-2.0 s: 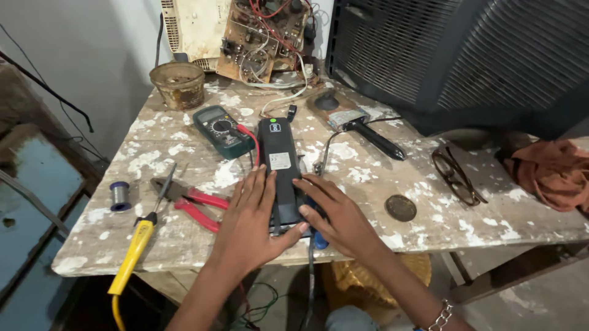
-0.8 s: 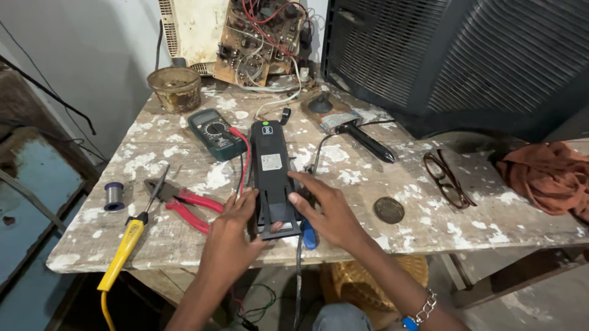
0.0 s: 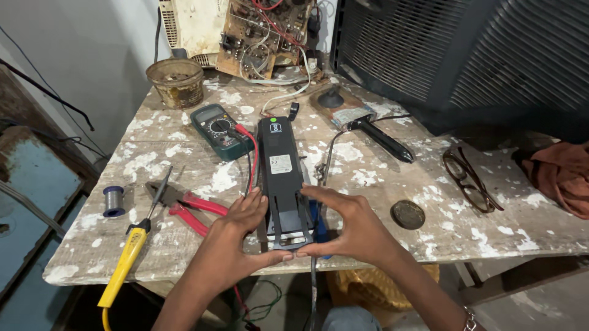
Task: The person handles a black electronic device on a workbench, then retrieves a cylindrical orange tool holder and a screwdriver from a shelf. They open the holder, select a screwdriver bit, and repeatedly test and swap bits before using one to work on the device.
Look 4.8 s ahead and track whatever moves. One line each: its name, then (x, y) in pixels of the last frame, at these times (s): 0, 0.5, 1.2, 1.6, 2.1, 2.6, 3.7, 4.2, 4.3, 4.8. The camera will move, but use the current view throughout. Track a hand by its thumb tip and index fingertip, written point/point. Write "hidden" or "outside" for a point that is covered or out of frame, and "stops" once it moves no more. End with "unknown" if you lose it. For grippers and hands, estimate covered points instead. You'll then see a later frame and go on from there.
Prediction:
black and white LED emergency lamp: (282, 175) (283, 171) (282, 166) (283, 168) (285, 169) (291, 168) (289, 185) (284, 198) (285, 202) (284, 208)
left hand: (286, 259)/(262, 202) (282, 249)/(263, 204) (282, 234)/(266, 203) (293, 240)/(266, 195) (313, 232)/(267, 184) (305, 230)/(275, 180) (298, 176)/(272, 139) (298, 233)/(276, 204) (295, 240)/(277, 211) (293, 279)/(280, 225)
right hand: (304, 256)/(303, 192) (300, 250)/(303, 195) (296, 232)/(304, 186) (301, 235)/(306, 185) (347, 185)/(340, 167) (323, 193)/(320, 169) (292, 182)/(281, 147) (299, 235)/(296, 203) (299, 245)/(297, 210) (301, 279)/(303, 240)

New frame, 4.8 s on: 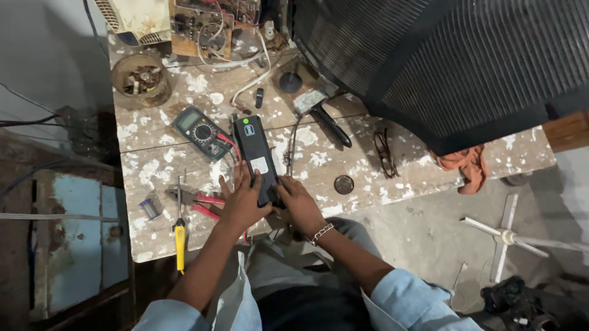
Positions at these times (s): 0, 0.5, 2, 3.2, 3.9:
left hand: (271, 208)/(256, 171) (254, 199)/(247, 171) (258, 212)/(249, 220) (263, 204)/(240, 205) (281, 177)/(238, 170)
right hand: (276, 210)/(275, 185) (275, 214)/(266, 184) (274, 212)/(253, 172) (253, 134)/(244, 115) (258, 118)/(250, 113)

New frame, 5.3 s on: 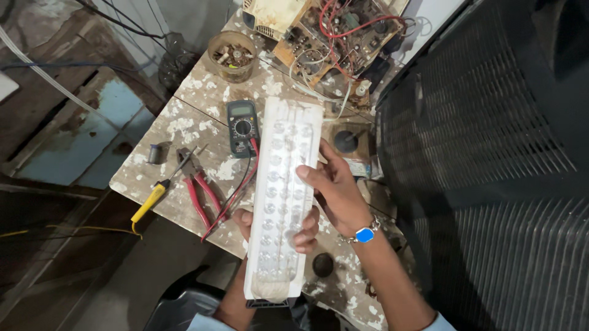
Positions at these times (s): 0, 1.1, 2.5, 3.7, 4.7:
black and white LED emergency lamp: (284, 198) (325, 162) (322, 154) (278, 183) (266, 191)
left hand: (244, 216)/(308, 196) (321, 204)/(307, 154) (282, 174)/(299, 150) (264, 230)/(243, 190) (264, 235)/(238, 203)
right hand: (300, 170)/(303, 137) (350, 127)/(313, 124) (348, 121)/(329, 121) (284, 168)/(286, 165) (270, 173)/(289, 168)

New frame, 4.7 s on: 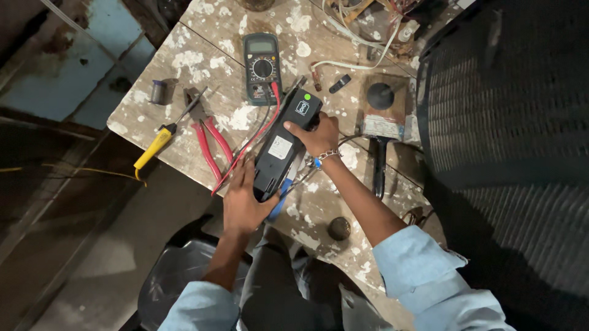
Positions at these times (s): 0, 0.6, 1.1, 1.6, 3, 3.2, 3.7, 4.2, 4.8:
left hand: (277, 192)/(250, 156) (278, 191)/(251, 157) (277, 174)/(249, 141) (351, 212)/(340, 172) outside outside outside outside outside
right hand: (286, 126)/(306, 122) (288, 131)/(314, 118) (315, 152)/(336, 133) (348, 212)/(368, 191) outside outside outside outside outside

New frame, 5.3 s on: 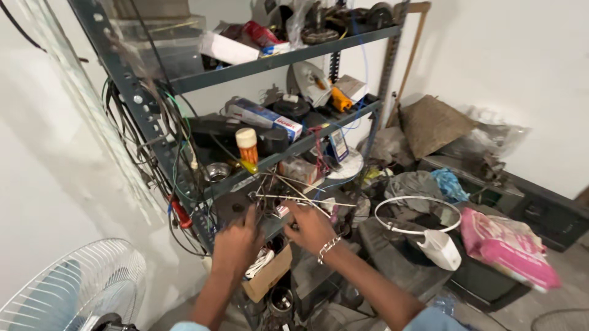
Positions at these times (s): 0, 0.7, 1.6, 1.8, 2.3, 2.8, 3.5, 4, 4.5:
orange cylindrical tool holder with cream cap: (247, 147) (248, 144) (260, 126) (266, 124) (267, 150) (225, 163) (228, 185) (240, 190) (238, 184)
large yellow-handled screwdriver: (245, 165) (245, 165) (245, 165) (245, 165) (245, 165) (245, 165) (245, 165) (250, 161) (286, 137)
left hand: (262, 231)/(250, 207) (243, 181)/(238, 163) (238, 163)/(234, 147) (250, 149)/(231, 126) (259, 155)/(275, 154) (212, 167)/(240, 159) (224, 188)/(239, 182) (237, 193)/(250, 188) (251, 190)/(253, 177)
right hand: (286, 227)/(284, 204) (255, 149)/(255, 127) (265, 127)/(282, 114) (281, 121)/(285, 117) (283, 138)/(276, 140) (298, 141)/(289, 141) (263, 170)/(272, 157) (267, 168)/(267, 166) (314, 154)/(307, 156)

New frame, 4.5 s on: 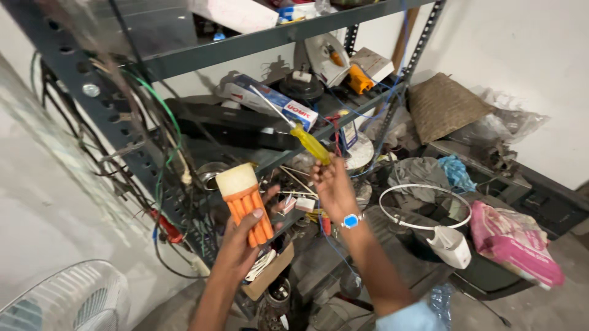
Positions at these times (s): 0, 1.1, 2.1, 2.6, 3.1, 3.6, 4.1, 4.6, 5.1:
orange cylindrical tool holder with cream cap: (245, 203) (218, 223) (239, 218) (274, 199) (324, 216) (345, 260) outside outside hidden
large yellow-handled screwdriver: (304, 137) (241, 217) (245, 211) (299, 208) (392, 248) (419, 328) outside hidden hidden
small yellow tester screwdriver: hidden (253, 165) (253, 148) (315, 172) (362, 227) (395, 283) outside hidden hidden
left hand: (260, 212)/(262, 188) (245, 237)/(239, 203) (260, 232)/(257, 217) (295, 212)/(288, 194) (346, 231)/(338, 210) (366, 279)/(361, 254) outside unknown
right hand: (333, 155)/(324, 157) (267, 157)/(267, 157) (261, 157)/(267, 153) (320, 186)/(313, 178) (361, 237)/(363, 229) (396, 298)/(392, 293) outside unknown

